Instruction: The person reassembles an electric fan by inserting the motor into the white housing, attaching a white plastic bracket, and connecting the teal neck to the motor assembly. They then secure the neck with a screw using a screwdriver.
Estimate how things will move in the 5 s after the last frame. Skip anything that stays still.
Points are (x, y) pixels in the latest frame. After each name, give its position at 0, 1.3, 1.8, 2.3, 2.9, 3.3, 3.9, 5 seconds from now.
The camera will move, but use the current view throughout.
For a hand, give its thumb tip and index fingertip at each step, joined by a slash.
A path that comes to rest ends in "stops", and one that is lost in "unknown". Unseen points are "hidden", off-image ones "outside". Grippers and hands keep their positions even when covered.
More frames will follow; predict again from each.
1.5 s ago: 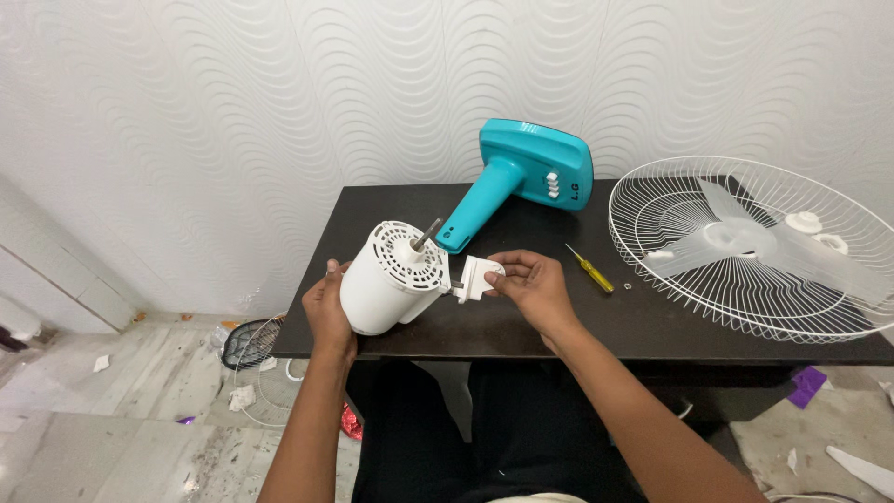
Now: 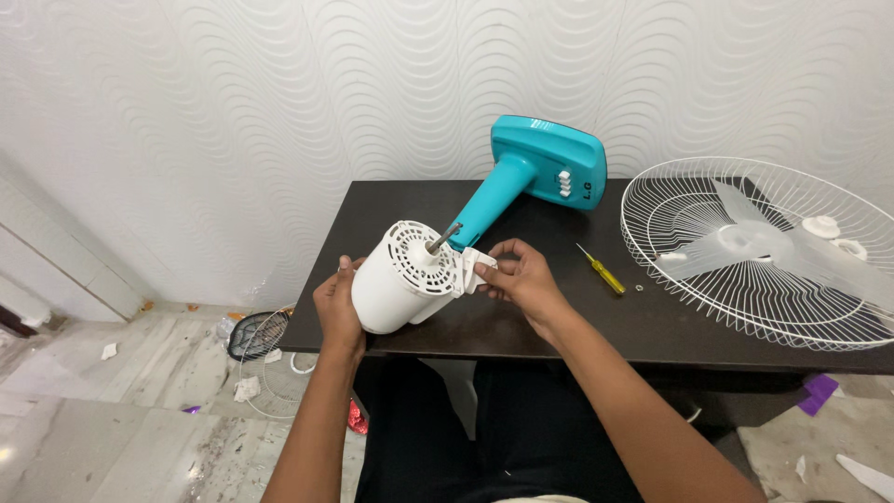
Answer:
white fan motor housing: (402, 279) (396, 256) (396, 259) (381, 259) (364, 257) (365, 276) (350, 270) (352, 267)
white plastic bracket: (478, 270) (476, 269) (474, 277) (460, 279) (457, 275) (464, 271) (446, 272) (446, 266)
left hand: (346, 257)/(373, 264) (462, 279)/(436, 208) (452, 298)/(426, 247) (451, 293)/(412, 249) (454, 279)/(447, 247) (452, 274)/(439, 260) (433, 303)/(446, 254) (427, 287)/(446, 253)
right hand: (477, 267)/(487, 256) (478, 277)/(477, 264) (478, 273)/(477, 263) (455, 289)/(468, 276) (460, 282)/(469, 273) (464, 280)/(464, 269) (451, 266)/(453, 260) (497, 214)/(451, 194)

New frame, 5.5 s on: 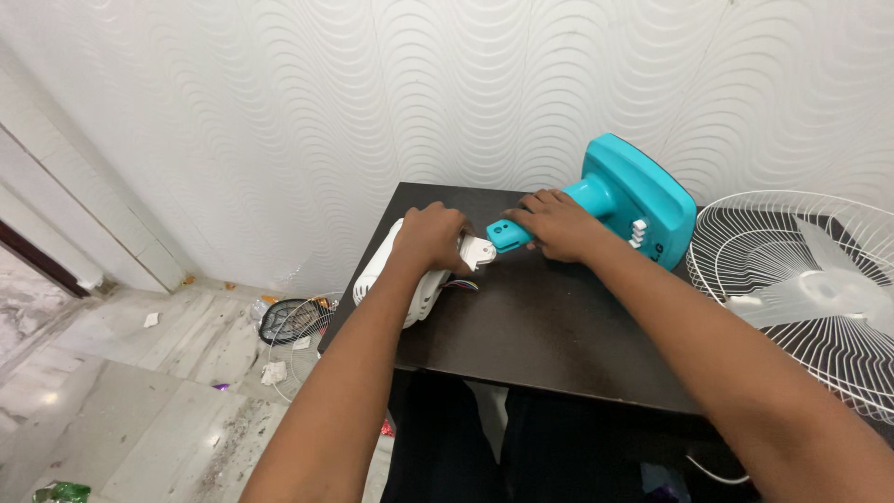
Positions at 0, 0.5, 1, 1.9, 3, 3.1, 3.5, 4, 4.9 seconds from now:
white fan motor housing: (391, 274) (390, 270) (394, 269) (409, 275) (409, 278) stops
white plastic bracket: (476, 251) (471, 240) (479, 252) (460, 232) (457, 231) (459, 233) (462, 233) (465, 236) (468, 240)
teal fan base with neck: (609, 200) (611, 208) (622, 202) (584, 202) (598, 222) (600, 224) (613, 232) (606, 220) (605, 215)
left hand: (464, 276)/(470, 239) (459, 269)/(457, 228) (479, 258)/(472, 241) (460, 236)/(446, 220) (458, 236)/(444, 219) (459, 237)/(446, 219) (458, 231)/(448, 221) (458, 229)/(451, 221) (465, 246)/(454, 230)
right hand: (531, 249)/(503, 216) (522, 251)/(500, 212) (532, 246)/(509, 207) (515, 266)/(488, 239) (500, 284)/(501, 239) (500, 284)/(500, 242) (501, 286)/(499, 251) (516, 265)/(490, 238) (503, 269)/(497, 248)

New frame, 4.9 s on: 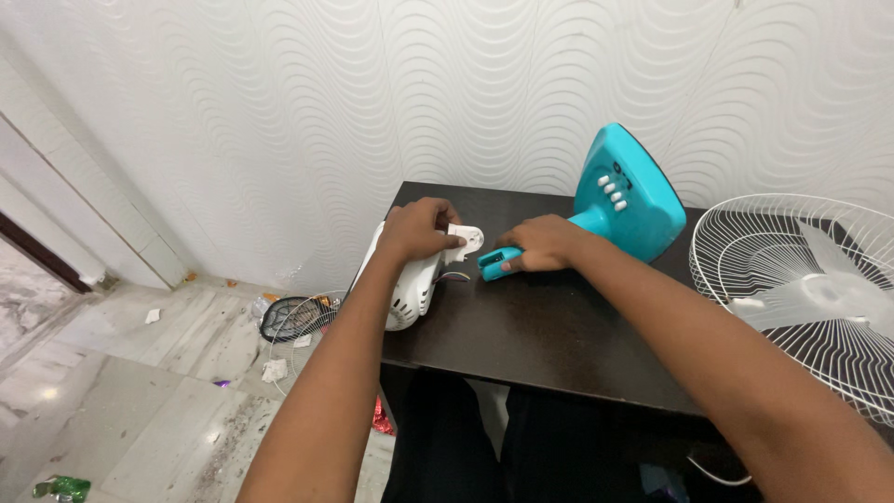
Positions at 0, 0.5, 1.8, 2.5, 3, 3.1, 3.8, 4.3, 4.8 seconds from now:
white fan motor housing: (411, 282) (411, 283) (403, 281) (404, 284) (407, 282) (403, 282) (417, 292) stops
left hand: (463, 246)/(453, 230) (459, 232)/(450, 225) (450, 224)/(440, 225) (458, 229)/(451, 228) (454, 217)/(446, 215) (446, 201)/(439, 190) (415, 264)/(369, 247) (472, 279)/(461, 241) (465, 280)/(465, 235)
right hand: (502, 269)/(496, 249) (487, 234)/(509, 230) (494, 262)/(499, 211) (487, 265)/(496, 213) (480, 265)/(493, 214) (481, 267)/(494, 217) (486, 263)/(501, 216) (507, 264)/(505, 216) (512, 267)/(507, 222)

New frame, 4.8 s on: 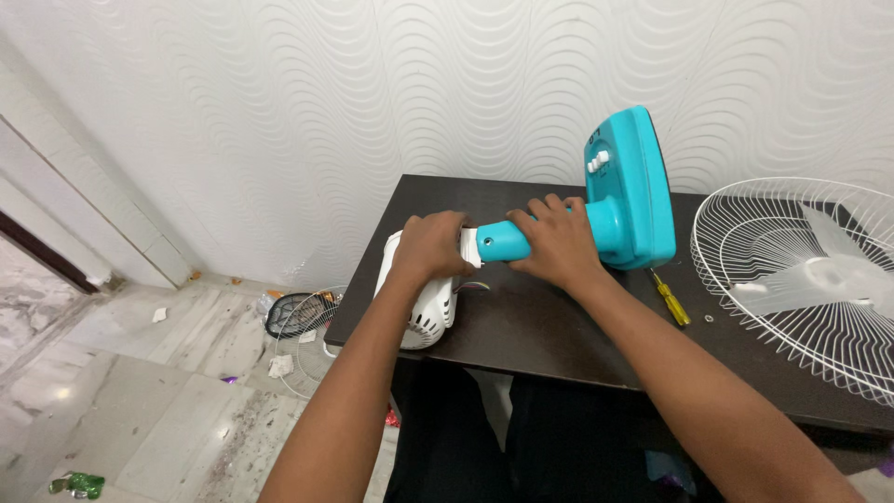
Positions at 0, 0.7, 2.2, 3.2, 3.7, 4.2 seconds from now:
left hand: (469, 276)/(469, 231) (471, 276)/(470, 234) (477, 295)/(472, 247) (471, 286)/(462, 244) (467, 284)/(467, 227) (488, 280)/(477, 247)
right hand: (516, 262)/(511, 217) (530, 268)/(518, 221) (541, 281)/(520, 236) (523, 276)/(510, 233) (516, 276)/(503, 239) (519, 280)/(504, 237)

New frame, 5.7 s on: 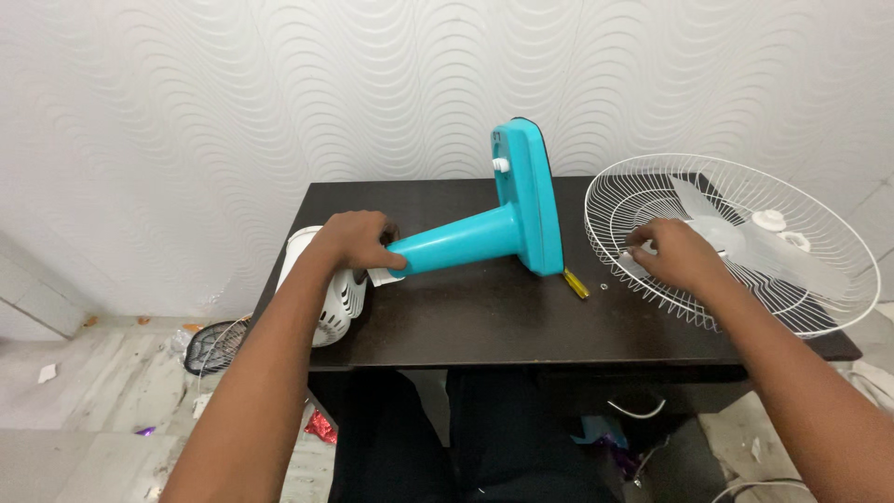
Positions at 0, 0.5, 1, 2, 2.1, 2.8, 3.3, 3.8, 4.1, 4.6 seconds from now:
white fan motor housing: (330, 291) (319, 271) (335, 293) (330, 291) (330, 293) (335, 293) (333, 295) (323, 295) (317, 294) (313, 295)
white plastic bracket: (383, 275) (373, 251) (389, 275) (380, 265) (380, 266) (386, 265) stops
teal fan base with neck: (508, 224) (499, 194) (516, 226) (513, 220) (512, 220) (504, 205) (495, 197) (499, 208) stops
long metal screw: hidden hidden (649, 197) (410, 261) (410, 258) (425, 253) (447, 284) (465, 284) (476, 284) hidden
left hand: (396, 271)/(389, 249) (384, 247)/(378, 220) (400, 272)/(396, 247) (398, 256)/(387, 254) (398, 254)/(386, 253) (405, 251)/(387, 235) (396, 284)/(382, 250) (396, 291)/(381, 254) (393, 283)/(385, 255) (388, 278)/(380, 252)
right hand: (631, 248)/(628, 239) (618, 213)/(616, 208) (623, 187)/(625, 183) (416, 278)/(421, 268) (417, 271)/(420, 262) (432, 258)/(425, 254) (439, 240)/(451, 276) (448, 267)/(474, 280) (457, 233)/(479, 272) (454, 229)/(464, 249)

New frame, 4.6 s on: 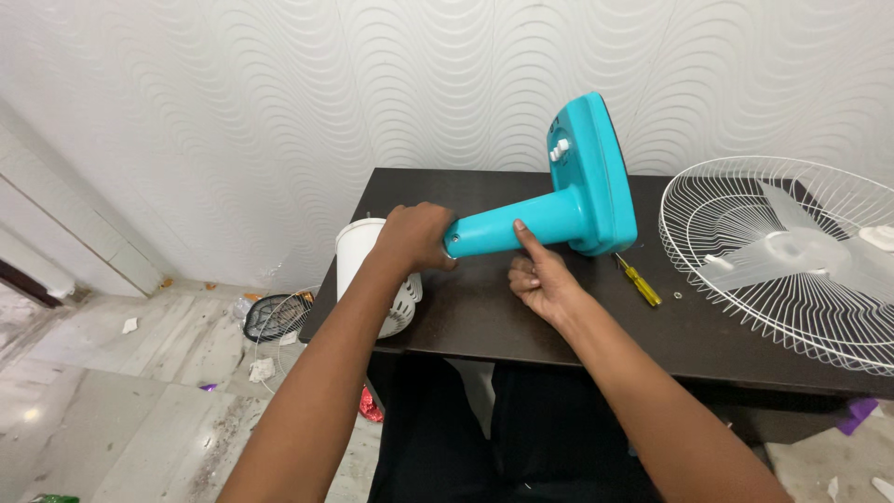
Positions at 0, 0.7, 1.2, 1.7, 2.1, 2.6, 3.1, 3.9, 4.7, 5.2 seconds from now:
white fan motor housing: (374, 277) (362, 274) (372, 266) (381, 256) (381, 257) (379, 256) (376, 252) (375, 258) stops
left hand: (447, 267)/(442, 241) (439, 285)/(427, 253) (448, 266)/(442, 240) (455, 252)/(449, 224) (455, 253)/(453, 220) (454, 264)/(458, 215) (459, 263)/(463, 198) (460, 265)/(461, 217) (450, 267)/(458, 220) (443, 261)/(460, 208)
right hand: (519, 224)/(527, 246) (511, 234)/(527, 249) (518, 214)/(522, 234) (520, 217)/(525, 225) (520, 218)/(522, 226) (518, 222)/(520, 226) (512, 226)/(512, 227) (509, 247)/(500, 275) (500, 238)/(511, 250) (489, 240)/(501, 257)

